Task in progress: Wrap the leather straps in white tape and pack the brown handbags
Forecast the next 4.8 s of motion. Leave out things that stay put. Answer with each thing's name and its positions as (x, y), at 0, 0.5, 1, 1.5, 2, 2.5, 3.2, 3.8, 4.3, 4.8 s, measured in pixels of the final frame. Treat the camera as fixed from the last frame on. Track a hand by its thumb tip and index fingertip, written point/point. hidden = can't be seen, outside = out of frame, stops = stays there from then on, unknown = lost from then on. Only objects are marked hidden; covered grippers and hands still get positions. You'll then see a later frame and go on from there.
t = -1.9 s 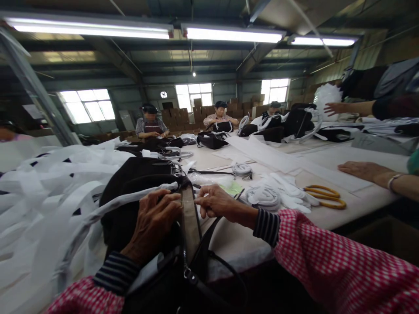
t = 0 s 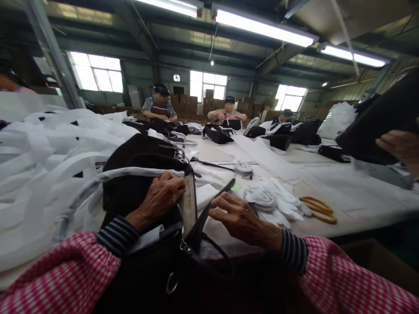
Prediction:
black handbag with tan lining: (167, 249) (166, 237) (166, 231) (166, 231) (158, 231) (158, 233) (159, 237) (169, 232) stops
coiled white-wrapped strap with metal clasp: (260, 197) (260, 197) (260, 197) (260, 197) (260, 197) (260, 197) (258, 194) (184, 187) (189, 185) (189, 185)
left hand: (184, 189)/(183, 191) (185, 184)/(185, 185) (183, 175)/(183, 178) stops
right hand: (221, 212)/(212, 218) (199, 187)/(202, 183) (191, 184)/(192, 188) (194, 184)/(195, 188) (277, 217)/(282, 224) (271, 230)/(275, 238) (258, 217)/(255, 218) (188, 187)/(188, 189) (194, 186)/(192, 189) (195, 185)/(192, 189)

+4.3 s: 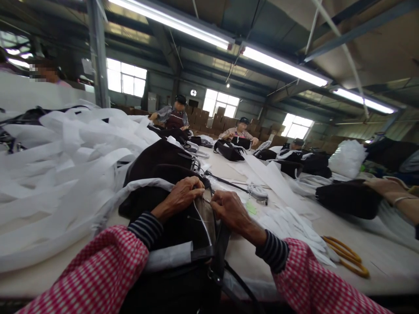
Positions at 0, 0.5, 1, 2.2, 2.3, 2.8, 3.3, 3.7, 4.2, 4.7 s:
black handbag with tan lining: (185, 253) (185, 254) (186, 253) (185, 227) (182, 236) (180, 253) (182, 251) (188, 245) (189, 251) (186, 241)
coiled white-wrapped strap with metal clasp: (207, 201) (207, 201) (207, 200) (236, 210) (235, 209) (239, 213) (236, 221) (238, 225) (236, 222) (236, 221)
right hand: (214, 204)/(212, 207) (216, 203)/(213, 206) (216, 202)/(212, 205) (202, 198)/(202, 202) (203, 199)/(202, 202) (205, 198)/(205, 203) (212, 196)/(213, 196) (226, 196)/(223, 192) (219, 191)/(217, 191) (219, 193)/(219, 194)

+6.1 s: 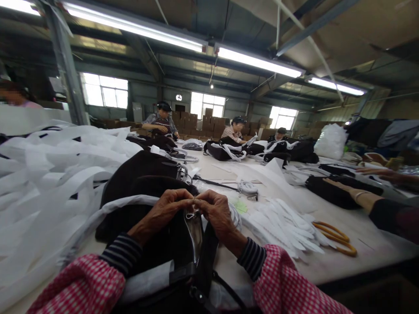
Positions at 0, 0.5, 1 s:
black handbag with tan lining: (170, 266) (168, 267) (164, 281)
coiled white-wrapped strap with metal clasp: (229, 216) (230, 226) (226, 218)
left hand: (197, 202)/(195, 207) (197, 202)/(197, 203) (173, 226)/(191, 233)
right hand: (193, 201)/(196, 203) (209, 198)/(207, 196) (238, 240)/(229, 223)

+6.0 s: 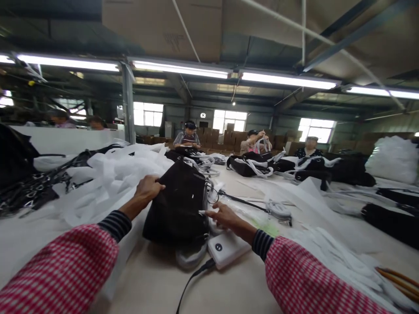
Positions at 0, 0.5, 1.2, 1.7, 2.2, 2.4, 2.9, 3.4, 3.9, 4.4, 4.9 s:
black handbag with tan lining: (179, 205) (185, 166) (207, 278) (209, 278) (218, 282) (208, 273) (218, 288) (201, 286) (190, 277) (191, 265) (194, 259)
right hand: (207, 208)/(211, 207) (225, 173)/(231, 170) (257, 230)/(254, 229) (247, 222)/(252, 231) outside (279, 257)/(273, 264) (269, 265)/(254, 257) (273, 279)/(272, 286) (221, 230)/(220, 232) (228, 248)/(227, 248) (229, 253)/(231, 256)

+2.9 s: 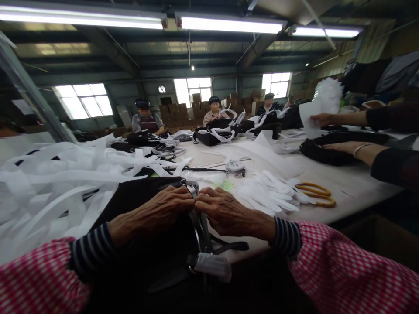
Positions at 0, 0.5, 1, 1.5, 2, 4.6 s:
black handbag with tan lining: (160, 253) (139, 260) (141, 254) (142, 244) (143, 239) (134, 267)
left hand: (182, 209)/(193, 216) (150, 214)/(143, 228) (158, 213)/(156, 221) (156, 204)/(169, 206) (175, 219)/(171, 224) (154, 234)/(160, 232)
right hand: (211, 216)/(198, 215) (215, 224)/(214, 229) (175, 203)/(177, 205) (179, 216)/(178, 216) (180, 220)/(182, 221) (172, 202)/(173, 202)

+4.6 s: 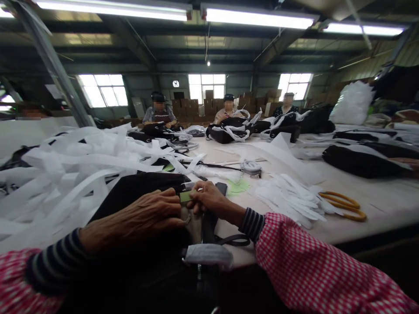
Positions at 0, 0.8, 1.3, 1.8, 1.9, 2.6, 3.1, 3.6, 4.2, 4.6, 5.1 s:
black handbag with tan lining: (157, 253) (158, 255) (157, 253) (156, 253) (154, 254) (152, 257) (153, 263) (154, 263) (164, 251) (161, 229) (160, 224)
left hand: (177, 224)/(181, 223) (184, 208)/(188, 214) (189, 206)/(193, 215) (180, 211)/(188, 213) (182, 208)/(187, 214) (170, 201)/(173, 196) (170, 203)/(175, 206) (168, 199)/(178, 203) (173, 194)/(184, 197) (178, 189)/(190, 191) (187, 194)/(188, 195)
right hand: (191, 195)/(192, 195) (199, 201)/(195, 198) (192, 203)/(192, 204) (182, 200)/(185, 201) (182, 200)/(186, 203) (180, 204)/(178, 207) (187, 221)/(184, 218) (189, 220)/(191, 221) (193, 193)/(193, 194) (191, 197)/(190, 192) (190, 196)/(191, 195)

